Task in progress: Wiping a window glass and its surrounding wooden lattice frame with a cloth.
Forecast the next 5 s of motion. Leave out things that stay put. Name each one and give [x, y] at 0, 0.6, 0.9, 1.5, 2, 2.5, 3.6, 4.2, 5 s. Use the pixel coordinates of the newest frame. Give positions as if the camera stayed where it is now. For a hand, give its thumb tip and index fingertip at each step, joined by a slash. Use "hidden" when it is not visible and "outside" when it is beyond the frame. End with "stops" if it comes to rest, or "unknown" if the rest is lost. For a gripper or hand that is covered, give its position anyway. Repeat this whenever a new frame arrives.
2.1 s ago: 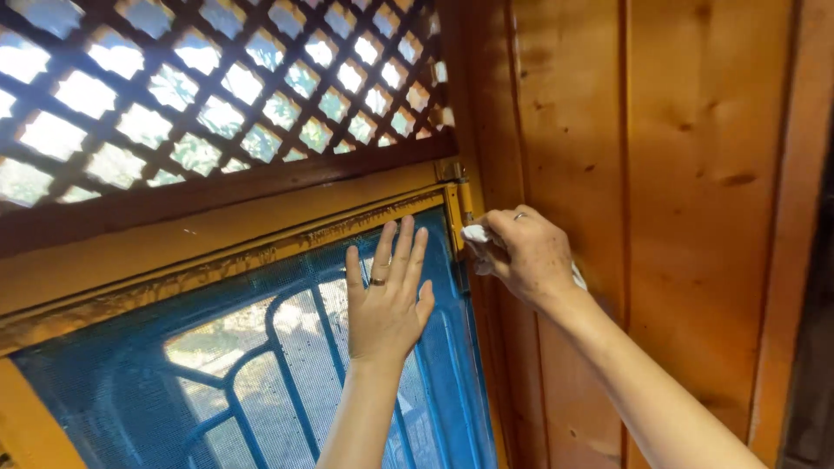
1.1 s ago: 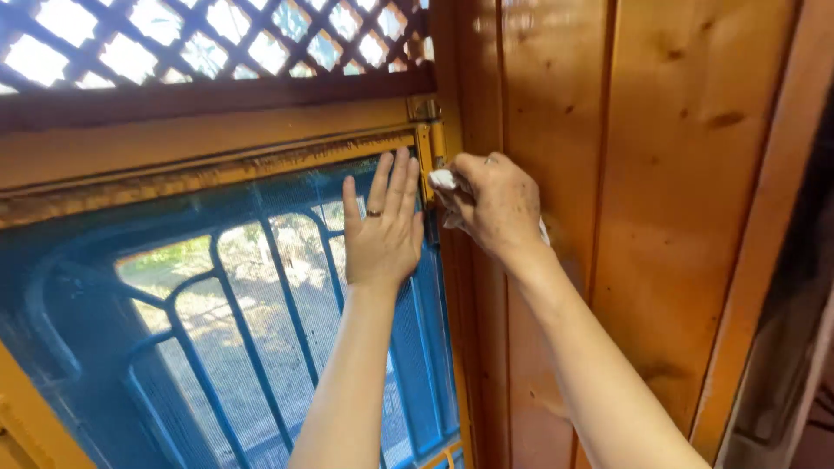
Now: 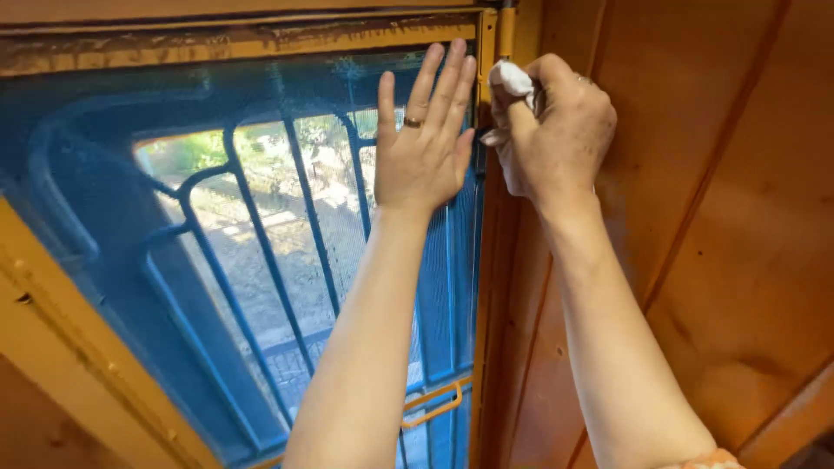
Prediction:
stained off-white rag: [509, 104] [538, 194] [534, 192] [512, 140] [514, 132] [542, 192] outside outside hidden
left hand: [468, 129]/[469, 53] [473, 130]/[473, 56] [472, 137]/[473, 64] [469, 128]/[471, 57] [473, 131]/[473, 62] [489, 166]/[470, 67] outside outside outside
right hand: [508, 88]/[524, 85] [515, 82]/[547, 93] [508, 94]/[535, 101] [513, 84]/[534, 92] [525, 68]/[541, 69] [539, 83]/[537, 73] outside outside outside

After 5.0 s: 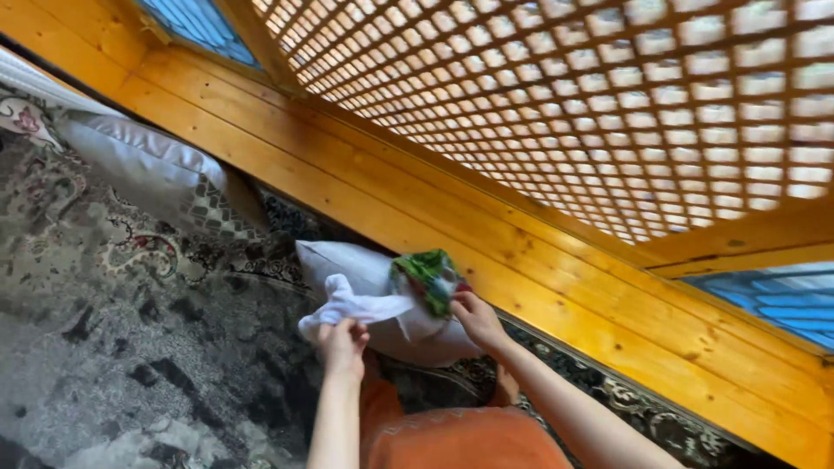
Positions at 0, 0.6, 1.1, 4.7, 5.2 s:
green patterned cloth: [427, 279] [429, 286] [423, 177] hidden hidden
left hand: [355, 317]/[349, 311] [346, 294]/[347, 290] [357, 86]/[423, 91] unknown
right hand: [453, 300]/[448, 296] [437, 247]/[445, 249] [426, 236]/[435, 220] unknown

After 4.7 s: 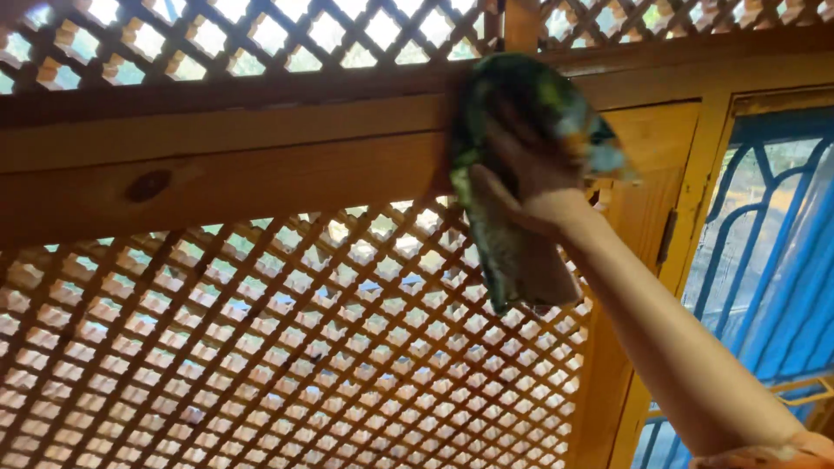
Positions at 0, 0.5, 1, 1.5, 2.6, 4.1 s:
green patterned cloth: [521, 143] [527, 143] [347, 162] [327, 148] [170, 161] [301, 174]
right hand: [481, 169]/[492, 113] [494, 157]/[521, 103] [299, 185]/[303, 129] [324, 190]/[293, 158] [156, 202]/[95, 159] [297, 211]/[272, 176]

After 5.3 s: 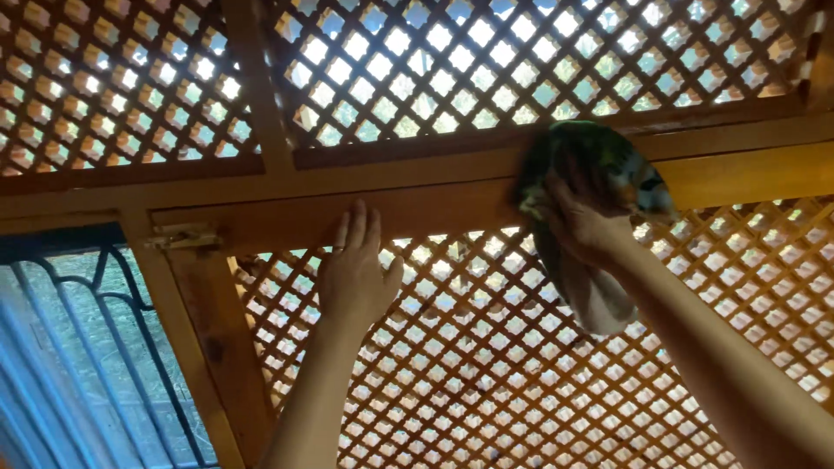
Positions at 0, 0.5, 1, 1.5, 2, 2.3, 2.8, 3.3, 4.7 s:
green patterned cloth: [589, 189] [313, 220] [240, 218] [210, 214] [186, 202] [245, 281] [235, 281] [493, 229] outside
left hand: [400, 259]/[372, 212] [253, 261]/[220, 216] [165, 256]/[163, 235] [152, 256]/[161, 242] [154, 275]/[159, 248] [149, 292]/[146, 256] [151, 305]/[132, 268] [257, 311]/[241, 266] [717, 233]/[686, 171]
right hand: [537, 217]/[544, 176] [294, 240]/[271, 210] [247, 237]/[186, 214] [214, 236]/[176, 211] [190, 230]/[155, 210] [221, 310]/[208, 276] [239, 287]/[221, 263] [465, 203]/[476, 167] outside

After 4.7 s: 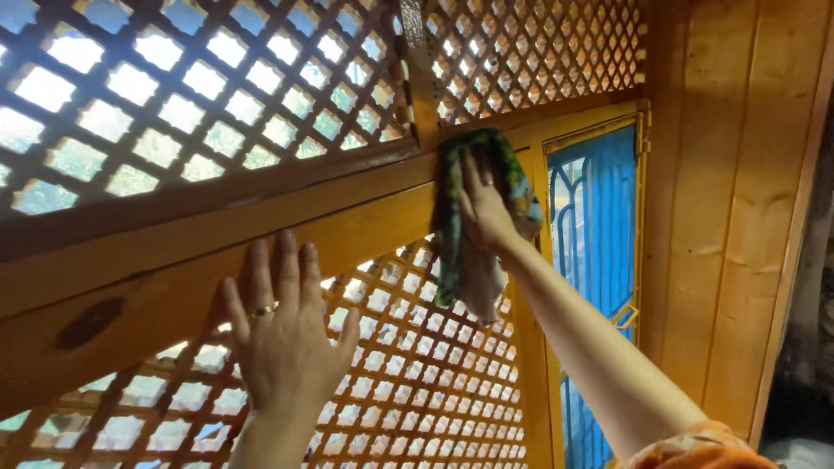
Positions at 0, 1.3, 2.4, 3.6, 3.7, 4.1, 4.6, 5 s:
green patterned cloth: [482, 208] [533, 358] [566, 414] [519, 307] [519, 296] [535, 403] [533, 405] [549, 440]
left hand: [355, 307]/[308, 243] [552, 383]/[519, 353] [543, 408]/[531, 401] [522, 428]/[505, 421] [529, 428]/[514, 421] outside outside outside
right hand: [458, 192]/[467, 148] [515, 380]/[519, 354] [601, 391]/[577, 380] [517, 341]/[509, 302] [514, 327]/[510, 291] [531, 428]/[525, 392] [530, 434]/[518, 417] [546, 460]/[528, 460]

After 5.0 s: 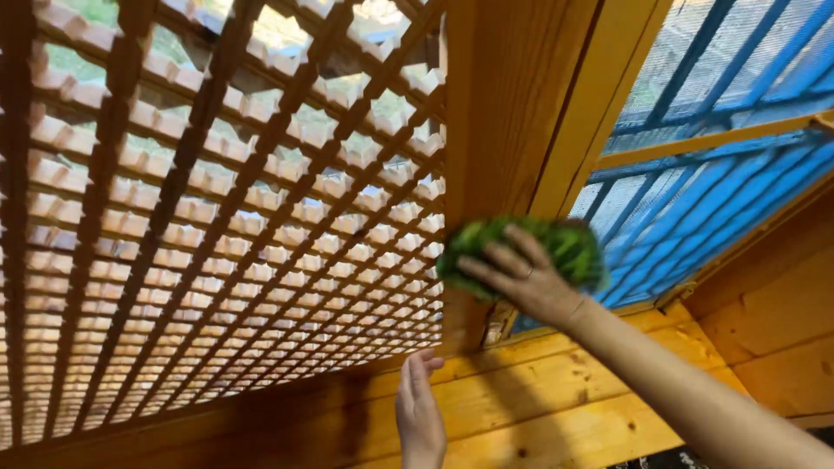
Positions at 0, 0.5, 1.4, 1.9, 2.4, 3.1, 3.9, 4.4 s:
green patterned cloth: [521, 257] [496, 324] [437, 359] [354, 385] [265, 396] [117, 427] outside outside
left hand: [411, 360]/[430, 352] [398, 393]/[417, 387] [303, 451]/[328, 444] outside/[231, 465] [124, 458]/[171, 448] outside outside outside
right hand: [500, 277]/[467, 265] [476, 331]/[451, 328] [408, 379]/[385, 367] [344, 404]/[326, 394] [307, 406]/[282, 404] [130, 437]/[119, 428] outside outside

